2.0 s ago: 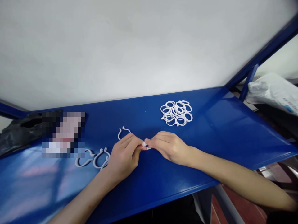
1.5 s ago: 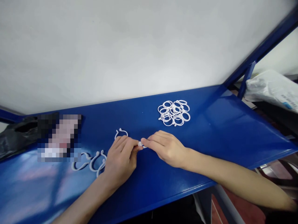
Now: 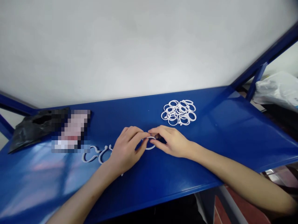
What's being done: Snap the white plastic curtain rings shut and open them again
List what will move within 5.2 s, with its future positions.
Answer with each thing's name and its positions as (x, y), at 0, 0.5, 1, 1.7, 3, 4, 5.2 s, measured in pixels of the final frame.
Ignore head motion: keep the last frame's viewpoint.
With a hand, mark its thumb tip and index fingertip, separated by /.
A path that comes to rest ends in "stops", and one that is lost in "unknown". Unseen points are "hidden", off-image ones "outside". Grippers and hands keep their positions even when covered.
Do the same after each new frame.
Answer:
white plastic curtain ring: (149, 143) (147, 139) (150, 144) (174, 107) hidden hidden hidden
white plastic curtain ring: hidden hidden hidden hidden (152, 138) (173, 107) hidden
white plastic curtain ring: hidden hidden hidden hidden hidden (123, 151) (144, 137)
left hand: (146, 138)/(150, 137) (145, 136)/(149, 139) (146, 143)/(156, 143) (127, 148)/(135, 139) (149, 141)/(150, 138) (125, 133)/(129, 128) (144, 135)/(144, 132)
right hand: (151, 142)/(149, 134) (154, 141)/(149, 141) (158, 145)/(150, 147) (172, 104)/(172, 105) (153, 139)/(152, 136) (170, 105)/(170, 108) (144, 140)/(143, 133)

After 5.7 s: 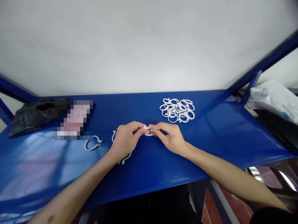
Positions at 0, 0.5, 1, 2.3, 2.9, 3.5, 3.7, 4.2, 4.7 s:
white plastic curtain ring: (149, 131) (148, 131) (153, 126) (170, 110) hidden hidden hidden hidden hidden
white plastic curtain ring: (115, 136) (115, 136) (115, 136) (123, 130) (151, 129) (148, 131) (148, 129) (151, 134) (149, 129)
left hand: (145, 127)/(147, 131) (142, 128)/(147, 132) (128, 112)/(120, 102) (123, 124)/(127, 126) (147, 127)/(146, 131) (146, 130)/(145, 135) (145, 126)/(144, 132) (150, 132)/(146, 138) (145, 127)/(149, 129)
right hand: (152, 130)/(149, 131) (153, 133)/(148, 132) (155, 122)/(152, 122) (166, 108)/(165, 106) (152, 131)/(149, 127) (151, 133)/(147, 131) (151, 132)/(149, 128) (153, 132)/(149, 132) (153, 132)/(148, 130)

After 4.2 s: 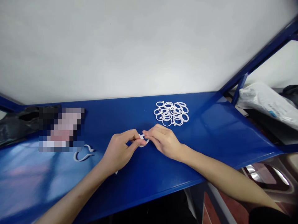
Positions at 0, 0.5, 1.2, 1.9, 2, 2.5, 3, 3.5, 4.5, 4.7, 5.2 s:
white plastic curtain ring: (143, 140) (141, 136) (142, 137) (179, 100) (180, 102) (179, 101) (179, 101) (179, 101) (179, 101) (179, 101) hidden
white plastic curtain ring: (117, 169) (117, 169) (117, 169) (117, 169) (117, 162) (137, 138) (141, 135) (138, 137) (137, 135) (137, 137) (176, 104)
left hand: (143, 137)/(141, 144) (139, 133)/(143, 134) (135, 135)/(142, 129) (124, 149)/(125, 144) (126, 147)/(126, 148) (132, 139)/(131, 144) (137, 139)/(134, 138) (135, 134)/(134, 137) (139, 134)/(141, 137) (139, 136)/(139, 141) (101, 131)/(109, 125)
right hand: (147, 137)/(142, 137) (147, 137)/(142, 136) (148, 138)/(142, 140) (180, 101)/(179, 100) (179, 102)/(178, 101) (152, 125)/(153, 126) (156, 123)/(153, 125) (150, 130)/(147, 127) (148, 134)/(146, 135) (148, 138)/(145, 140) (174, 103)/(173, 103)

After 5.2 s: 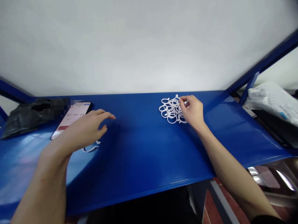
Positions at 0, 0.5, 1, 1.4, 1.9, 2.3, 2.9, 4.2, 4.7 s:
white plastic curtain ring: (183, 101) (189, 100) hidden hidden hidden hidden hidden hidden hidden
white plastic curtain ring: (91, 146) (91, 146) (84, 150) (79, 153) (143, 128) (154, 126) (154, 127) (188, 101) hidden
left hand: (107, 125)/(115, 119) (101, 136)/(107, 126) (106, 135)/(106, 131) (77, 154)/(89, 143) (136, 125)/(134, 127) (148, 124)/(146, 124) (152, 125)/(150, 127) (145, 123)/(143, 117) (146, 124)/(144, 117)
right hand: (180, 100)/(178, 101) (187, 97)/(186, 98) (177, 101)/(174, 103) (152, 128)/(150, 128) (150, 133)/(149, 130) (157, 129)/(153, 124) (157, 124)/(154, 124) (187, 98)/(186, 96) (172, 109)/(179, 99)

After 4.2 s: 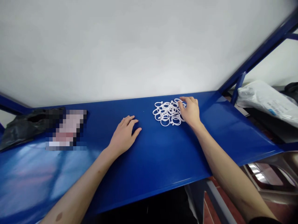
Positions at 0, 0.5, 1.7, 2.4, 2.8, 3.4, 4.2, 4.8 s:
bunch of white curtain rings: hidden hidden hidden (152, 126) (150, 126) (148, 130) (164, 123) (147, 130)
left hand: (140, 127)/(138, 121) (140, 128)/(139, 121) (139, 130)/(138, 122) (141, 131)/(141, 126) (143, 130)/(144, 127) (140, 127)/(143, 125) (143, 131)/(144, 130) (143, 134)/(143, 139)
right hand: (179, 100)/(178, 99) (165, 112)/(172, 101) (162, 120)/(159, 117) (158, 122)/(154, 126) (154, 127)/(149, 128) (151, 135)/(148, 136) (166, 127)/(166, 128) (150, 135)/(150, 136)

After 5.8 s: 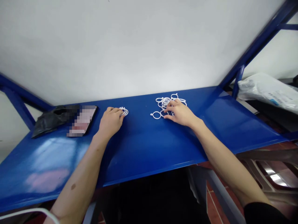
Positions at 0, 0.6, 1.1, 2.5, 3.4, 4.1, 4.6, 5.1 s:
bunch of white curtain rings: (156, 115) (155, 115) (146, 127) (152, 123) (149, 122) (150, 122) (150, 121) (148, 119)
left hand: (124, 115)/(126, 115) (143, 122)/(145, 122) (142, 122)/(147, 123) (145, 123)/(148, 121) (144, 124)/(142, 123) (147, 126)/(148, 122) (149, 127)/(151, 123) (147, 123)/(147, 126)
right hand: (164, 117)/(164, 114) (159, 118)/(157, 119) (149, 130)/(149, 131) (154, 129)/(153, 127) (153, 125)/(151, 126) (152, 127)/(152, 127) (154, 124)/(154, 125) (152, 123)/(153, 126)

